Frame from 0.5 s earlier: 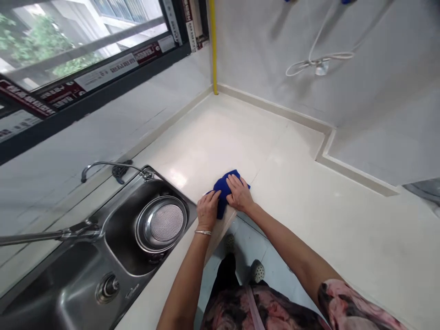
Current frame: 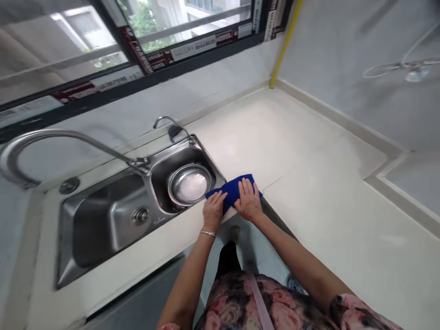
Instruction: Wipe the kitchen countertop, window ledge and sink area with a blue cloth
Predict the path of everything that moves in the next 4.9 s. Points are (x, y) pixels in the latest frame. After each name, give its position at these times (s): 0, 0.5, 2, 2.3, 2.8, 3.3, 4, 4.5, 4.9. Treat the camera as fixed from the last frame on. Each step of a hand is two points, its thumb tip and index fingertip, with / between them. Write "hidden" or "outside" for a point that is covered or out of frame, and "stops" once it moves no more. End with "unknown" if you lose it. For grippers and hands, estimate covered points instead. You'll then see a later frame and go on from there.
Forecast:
blue cloth: (232, 192) (203, 232) (224, 156) (212, 140) (200, 123) (206, 118) (241, 116) (236, 119) (283, 103)
left hand: (223, 201)/(227, 194) (194, 249)/(197, 239) (220, 163)/(222, 152) (209, 148)/(207, 138) (198, 128)/(193, 124) (204, 123)/(200, 117) (231, 131)/(234, 121) (206, 138)/(204, 132) (202, 126)/(196, 127)
right hand: (239, 200)/(241, 182) (214, 244)/(210, 222) (231, 158)/(227, 151) (216, 142)/(212, 136) (202, 123)/(199, 119) (211, 117)/(207, 115) (248, 110)/(249, 107) (237, 116)/(237, 114) (280, 99)/(284, 98)

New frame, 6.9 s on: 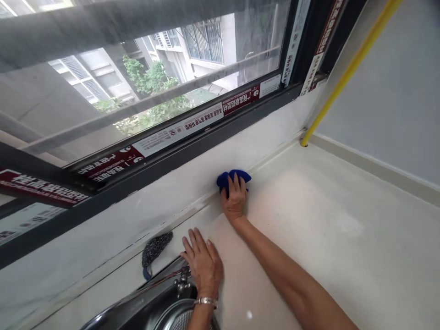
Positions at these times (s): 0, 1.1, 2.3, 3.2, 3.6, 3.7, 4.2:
blue cloth: (233, 182) (272, 165) (236, 192) (158, 247) (172, 241) (196, 227) (281, 252)
left hand: (206, 242)/(195, 231) (204, 244)/(195, 232) (203, 246)/(190, 235) (214, 247)/(206, 233) (213, 247)/(214, 236) (216, 248)/(220, 235) (217, 266)/(226, 243)
right hand: (225, 190)/(227, 177) (272, 168)/(272, 159) (236, 199)/(232, 187) (158, 255)/(161, 251) (175, 244)/(174, 239) (197, 227)/(194, 220) (287, 250)/(281, 237)

